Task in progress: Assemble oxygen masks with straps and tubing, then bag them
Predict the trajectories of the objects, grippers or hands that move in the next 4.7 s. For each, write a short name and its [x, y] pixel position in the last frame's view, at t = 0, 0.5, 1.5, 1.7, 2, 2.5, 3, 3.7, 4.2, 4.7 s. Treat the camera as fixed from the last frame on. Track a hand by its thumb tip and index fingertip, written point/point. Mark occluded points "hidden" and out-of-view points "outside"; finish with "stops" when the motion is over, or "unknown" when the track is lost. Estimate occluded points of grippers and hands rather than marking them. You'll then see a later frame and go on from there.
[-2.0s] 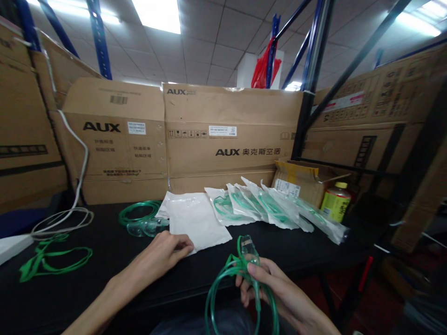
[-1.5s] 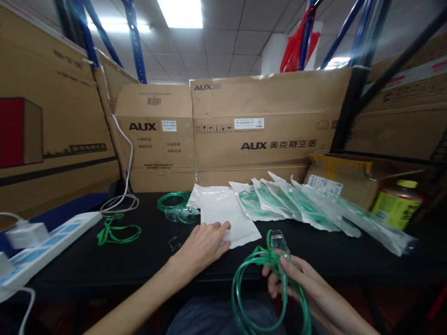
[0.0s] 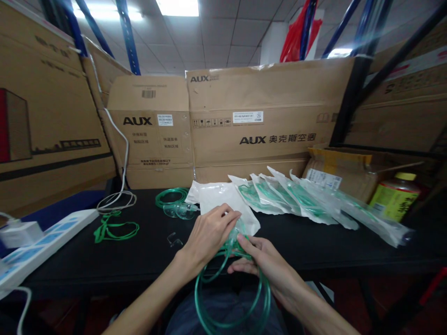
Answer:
oxygen mask with coiled green tubing: [233, 270] [233, 237] [235, 233] [238, 244] [244, 255] [237, 259] [236, 253] [235, 257] [236, 254] [230, 251]
white and clear packaging bag: [228, 210] [230, 184] [209, 178] [216, 191] [223, 207] [218, 207] [217, 206] [214, 206] [214, 205] [218, 202]
left hand: [236, 219]/[240, 216] [236, 222]/[241, 219] [235, 204]/[240, 199] [233, 201]/[237, 199] [238, 211]/[242, 211] [236, 214]/[237, 214] [236, 216]/[238, 217] [232, 210]/[234, 210] [232, 214]/[235, 212] [236, 220]/[240, 219]
right hand: [234, 233]/[230, 244] [239, 227]/[235, 215] [247, 222]/[248, 206] [255, 221]/[247, 214] [258, 223]/[249, 225] [234, 238]/[238, 218] [242, 230]/[243, 221] [235, 232]/[234, 221] [243, 220]/[240, 225] [235, 220]/[229, 221]

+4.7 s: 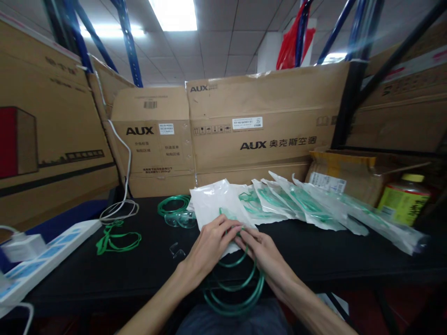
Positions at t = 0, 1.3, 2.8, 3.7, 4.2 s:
oxygen mask with coiled green tubing: [234, 262] [239, 254] [240, 254] [237, 230] [236, 217]
white and clear packaging bag: [221, 210] [223, 215] [228, 220] [233, 223] [239, 217]
left hand: [239, 229]/[244, 227] [246, 238]/[251, 233] [248, 236]/[254, 231] [254, 246]/[259, 240] [260, 251]/[269, 244]
right hand: [238, 229]/[232, 230] [245, 241]/[245, 244] [243, 238]/[243, 240] [247, 251]/[245, 246] [243, 244]/[245, 244]

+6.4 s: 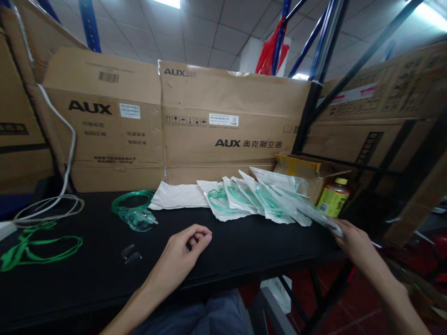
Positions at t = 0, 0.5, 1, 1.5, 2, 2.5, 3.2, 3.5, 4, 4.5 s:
bagged oxygen mask: [314, 212] [296, 199] [291, 198] [277, 193] [287, 199] [284, 202] stops
clear green mask without strap: [140, 219] [140, 219] [140, 219] [140, 219] [140, 219] [140, 219] [145, 222] [153, 217] [166, 241] [174, 243]
left hand: [210, 235]/[211, 238] [210, 213]/[199, 204] [217, 200]/[214, 197] [216, 196]/[214, 193] [213, 196]/[210, 193] [197, 208]/[199, 214] [155, 192]/[154, 208] [144, 187]/[146, 207] [138, 210]/[144, 210] [148, 245]/[147, 250]
right hand: [331, 229]/[323, 219] [311, 214]/[306, 208] [306, 212]/[297, 194] [286, 211]/[283, 192] [299, 217]/[304, 194] [230, 218]/[219, 212] [150, 223]/[153, 228] [156, 216]/[159, 225] [173, 239]/[176, 239] [179, 247]/[170, 230]

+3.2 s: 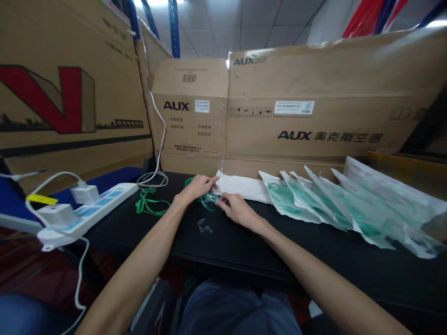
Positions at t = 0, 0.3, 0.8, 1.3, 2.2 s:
clear green mask without strap: [212, 200] [217, 198] [232, 222] [237, 225] [241, 224]
left hand: [220, 176]/[217, 190] [212, 171]/[211, 188] [212, 189]/[214, 190] [217, 220]/[216, 224] [217, 217]/[218, 220]
right hand: [217, 202]/[218, 207] [220, 197]/[223, 206] [240, 222]/[241, 222] [242, 230]/[234, 213] [247, 230]/[237, 212]

